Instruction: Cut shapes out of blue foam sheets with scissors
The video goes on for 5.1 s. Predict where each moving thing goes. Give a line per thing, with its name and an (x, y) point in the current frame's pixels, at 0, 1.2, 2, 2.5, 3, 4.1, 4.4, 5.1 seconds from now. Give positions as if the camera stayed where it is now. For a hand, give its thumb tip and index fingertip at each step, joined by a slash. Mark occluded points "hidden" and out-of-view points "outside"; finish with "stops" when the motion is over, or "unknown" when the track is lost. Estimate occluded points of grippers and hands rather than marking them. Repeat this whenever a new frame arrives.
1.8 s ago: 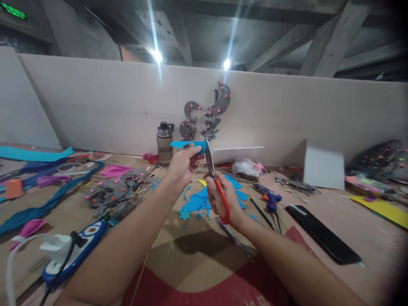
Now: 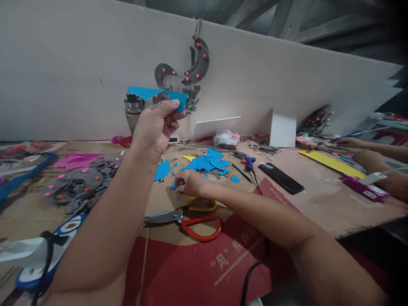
red and yellow handled scissors: (184, 219) (184, 219) (184, 219) (182, 216) (211, 166) (207, 153) stops
blue foam piece: (163, 96) (175, 131) (173, 113) (166, 106) (152, 97) (161, 103) (166, 106) (172, 108)
left hand: (181, 98)/(173, 104) (186, 133)/(181, 136) (189, 118)/(182, 120) (184, 113)/(176, 115) (168, 108)/(160, 109) (178, 113)/(171, 115) (182, 116)/(175, 118) (190, 119)/(180, 120)

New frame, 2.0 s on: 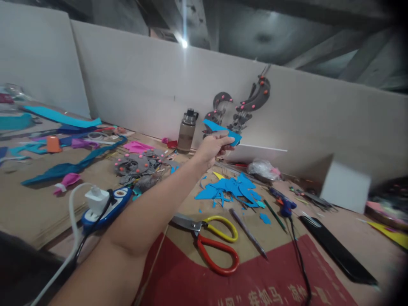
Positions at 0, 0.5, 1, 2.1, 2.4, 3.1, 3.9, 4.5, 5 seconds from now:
red and yellow handled scissors: (201, 230) (198, 228) (244, 190) (246, 176) (246, 178) (247, 177) (254, 175) (254, 176) (249, 178)
blue foam piece: (224, 131) (222, 124) (214, 115) (219, 122) (222, 124) (226, 128) (234, 136) (235, 136) (231, 137)
left hand: (237, 139)/(230, 139) (235, 134)/(228, 134) (223, 127)/(216, 126) (230, 132)/(222, 133) (232, 135)/(224, 136) (238, 140)/(228, 139) (242, 149)/(235, 145) (241, 150)/(232, 147) (234, 150)/(228, 147)

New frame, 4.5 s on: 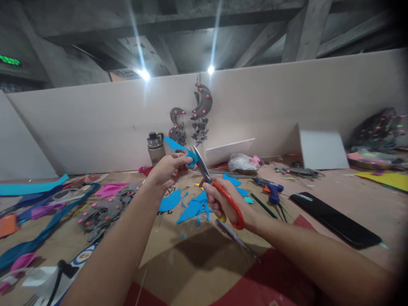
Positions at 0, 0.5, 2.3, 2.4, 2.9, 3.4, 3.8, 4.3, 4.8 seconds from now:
red and yellow handled scissors: (212, 183) (211, 185) hidden (221, 184) (223, 190) (224, 189) (227, 185) (232, 180) (232, 180)
blue foam piece: (183, 150) (182, 151) (205, 166) (205, 170) (212, 176) (212, 176) (215, 171) stops
left hand: (194, 160)/(186, 160) (189, 163)/(183, 161) (209, 189)/(207, 185) (209, 192)/(207, 190) (198, 173)/(190, 183) (186, 182)/(182, 192) (193, 170)/(196, 183) (215, 180)/(215, 183) (218, 183)/(214, 184)
right hand: (202, 183)/(211, 194) (198, 190)/(207, 195) unknown

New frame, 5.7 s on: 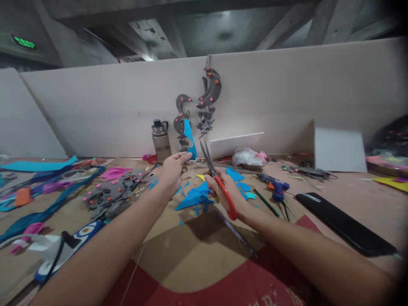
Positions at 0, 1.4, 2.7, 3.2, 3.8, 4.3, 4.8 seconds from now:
red and yellow handled scissors: (216, 178) (210, 183) (213, 181) (213, 182) (213, 182) (213, 182) hidden
left hand: (195, 154)/(190, 156) (188, 148)/(181, 153) (200, 153)/(195, 163) (202, 156)/(198, 161) stops
right hand: (204, 177)/(205, 177) (196, 185)/(200, 186) (201, 180)/(197, 178) unknown

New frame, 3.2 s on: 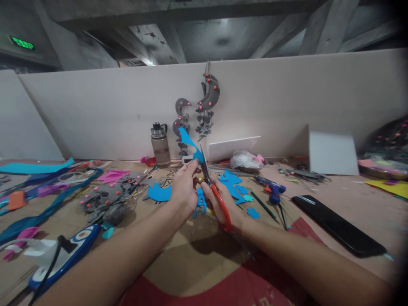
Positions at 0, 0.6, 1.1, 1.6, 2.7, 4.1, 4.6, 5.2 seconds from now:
blue foam piece: (193, 146) (195, 148) (195, 147) (197, 148) (198, 149) (199, 150) (200, 152) (198, 156)

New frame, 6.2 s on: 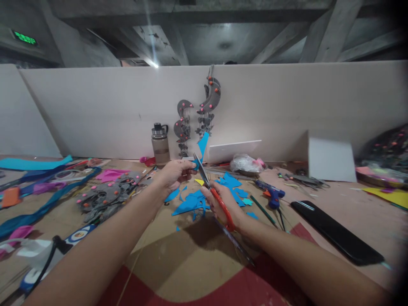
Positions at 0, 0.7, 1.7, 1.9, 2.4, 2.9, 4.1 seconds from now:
red and yellow handled scissors: (210, 188) (211, 187) (207, 194) (207, 193) (230, 164) (225, 169) (233, 170)
blue foam piece: (194, 162) (192, 158) (187, 178) (187, 177) (195, 166) (206, 179) (211, 172)
left hand: (197, 165)/(193, 166) (193, 160)/(191, 160) (190, 177)/(187, 181) (190, 178)/(187, 182) (198, 167)/(193, 170) (211, 183)/(207, 183) (216, 173)/(212, 177)
right hand: (199, 191)/(204, 196) (207, 181)/(203, 193) (203, 187)/(198, 198) (203, 187)/(198, 198) (215, 168)/(222, 162) (210, 176)/(215, 162) (216, 172)/(226, 170)

